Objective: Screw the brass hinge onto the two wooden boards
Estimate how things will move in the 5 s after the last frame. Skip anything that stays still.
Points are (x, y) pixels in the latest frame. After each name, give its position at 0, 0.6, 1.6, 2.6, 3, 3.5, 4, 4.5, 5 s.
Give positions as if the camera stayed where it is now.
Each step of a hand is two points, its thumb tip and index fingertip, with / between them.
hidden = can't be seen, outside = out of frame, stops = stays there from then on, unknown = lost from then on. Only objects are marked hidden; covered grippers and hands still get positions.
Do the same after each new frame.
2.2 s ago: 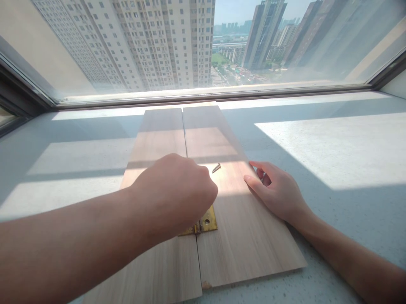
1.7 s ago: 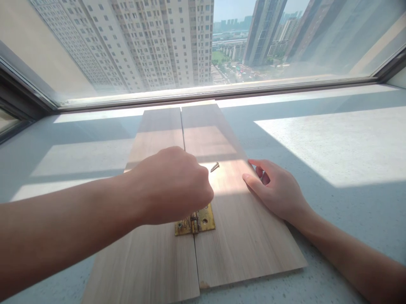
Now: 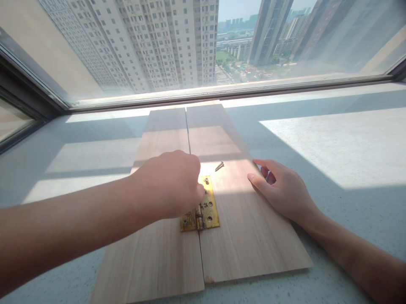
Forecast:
black-handled screwdriver: hidden hidden (193, 185) (191, 188) (192, 191) (189, 189) (188, 189) stops
left hand: (193, 186)/(183, 189) (182, 177)/(180, 194) (190, 186)/(186, 198) (187, 190)/(179, 197) (189, 190)/(178, 198) (187, 195)/(177, 201) (185, 189)/(176, 197) (190, 195)/(179, 208) (187, 189)/(167, 201)
right hand: (253, 173)/(251, 166) (252, 172)/(252, 165) (245, 173)/(247, 160) (228, 205)/(242, 201) (214, 219)/(237, 227) (214, 223)/(233, 224) (228, 203)/(255, 230) (230, 203)/(231, 221) (227, 183)/(226, 165)

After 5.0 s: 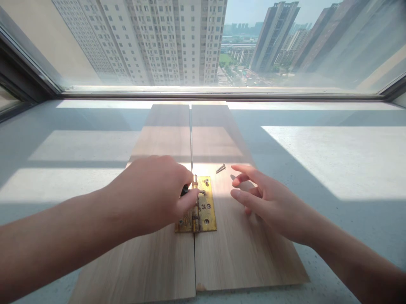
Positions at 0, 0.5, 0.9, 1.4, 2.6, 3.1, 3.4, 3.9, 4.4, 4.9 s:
black-handled screwdriver: (188, 191) (189, 191) (191, 191) (145, 178) (147, 181) (147, 181) (148, 181) (172, 202) (191, 199) (192, 197)
small metal screw: (220, 168) (222, 167) (223, 166) (222, 176) hidden (209, 205) (209, 205) (209, 205) (209, 205) hidden
small metal screw: (221, 170) (223, 169) (224, 168) (202, 180) (202, 180) (200, 184) (201, 178) (216, 179) stops
left hand: (189, 190)/(168, 202) (177, 184)/(168, 194) (188, 186)/(173, 195) (147, 174)/(149, 185) (150, 175)/(153, 189) (151, 176)/(153, 189) (151, 175)/(154, 188) (179, 207)/(181, 206) (199, 208)/(200, 207) (204, 204)/(203, 209)
right hand: (231, 187)/(228, 168) (220, 163)/(225, 160) (221, 169)/(221, 165) (222, 173)/(222, 176) (199, 205)/(220, 207) (206, 183)/(202, 188) (204, 176)/(206, 181) (213, 164)/(215, 167) (215, 163)/(216, 169) (214, 164)/(215, 170)

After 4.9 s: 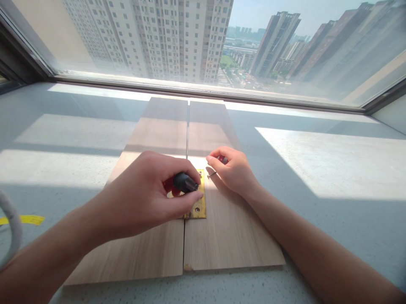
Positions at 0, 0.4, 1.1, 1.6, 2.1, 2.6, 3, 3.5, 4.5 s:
black-handled screwdriver: (187, 182) (203, 176) (210, 181) (205, 176) (196, 177) (206, 184) (206, 180) stops
left hand: (196, 189)/(196, 194) (212, 183)/(204, 186) (219, 180)/(232, 175) (208, 178)/(222, 172) (193, 175)/(195, 154) (209, 187)/(213, 183) (217, 187)/(214, 183) (212, 187)/(218, 185) (218, 189)/(205, 183)
right hand: (209, 158)/(209, 164) (210, 159)/(210, 164) (213, 164)/(211, 165) (212, 156)/(212, 161) (204, 173)/(183, 174) (211, 182)/(197, 178) (200, 182)/(205, 180) (192, 187)/(208, 178) (196, 182)/(201, 176)

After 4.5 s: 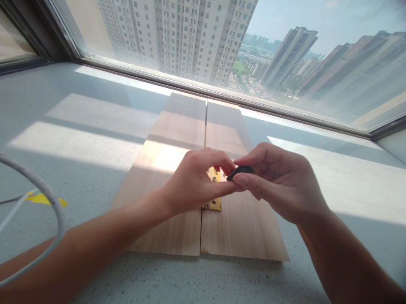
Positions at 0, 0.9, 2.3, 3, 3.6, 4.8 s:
left hand: (245, 185)/(233, 178) (243, 183)/(243, 184) (239, 188)/(239, 180) (240, 181)/(246, 186) (245, 177)/(233, 186) (237, 195)/(237, 194)
right hand: (230, 175)/(235, 171) (238, 170)/(230, 170) (238, 177)/(237, 177) (244, 175)/(231, 170) (231, 176)/(246, 176) (239, 177)/(225, 181)

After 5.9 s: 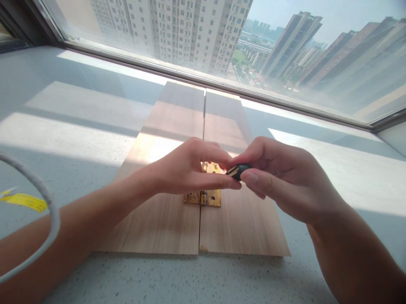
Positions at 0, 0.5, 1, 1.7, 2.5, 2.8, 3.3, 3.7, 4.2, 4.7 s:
left hand: (243, 189)/(235, 189) (250, 172)/(219, 183) (238, 183)/(241, 188) (252, 190)/(232, 190) (246, 190)/(231, 186) (242, 179)/(221, 188) (240, 186)/(238, 190) (240, 190)/(237, 198) (243, 182)/(230, 185) (235, 182)/(236, 193)
right hand: (234, 172)/(237, 175) (226, 167)/(242, 169) (240, 175)/(229, 171) (220, 179)/(236, 174) (224, 182)/(231, 179) (224, 178)/(235, 174) (228, 177)/(232, 164) (239, 176)/(237, 172) (220, 178)/(249, 173) (237, 172)/(229, 169)

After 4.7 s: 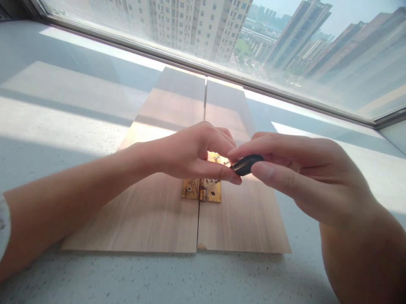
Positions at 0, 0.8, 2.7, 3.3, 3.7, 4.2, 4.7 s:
black-handled screwdriver: (244, 166) (244, 157) (252, 179) (226, 176) (219, 178) (234, 170) (233, 176)
left hand: (238, 178)/(240, 190) (245, 169)/(227, 178) (242, 187)/(246, 199) (155, 139)/(157, 142) (142, 137)/(146, 140) stops
right hand: (244, 166)/(234, 163) (229, 161)/(247, 161) unknown

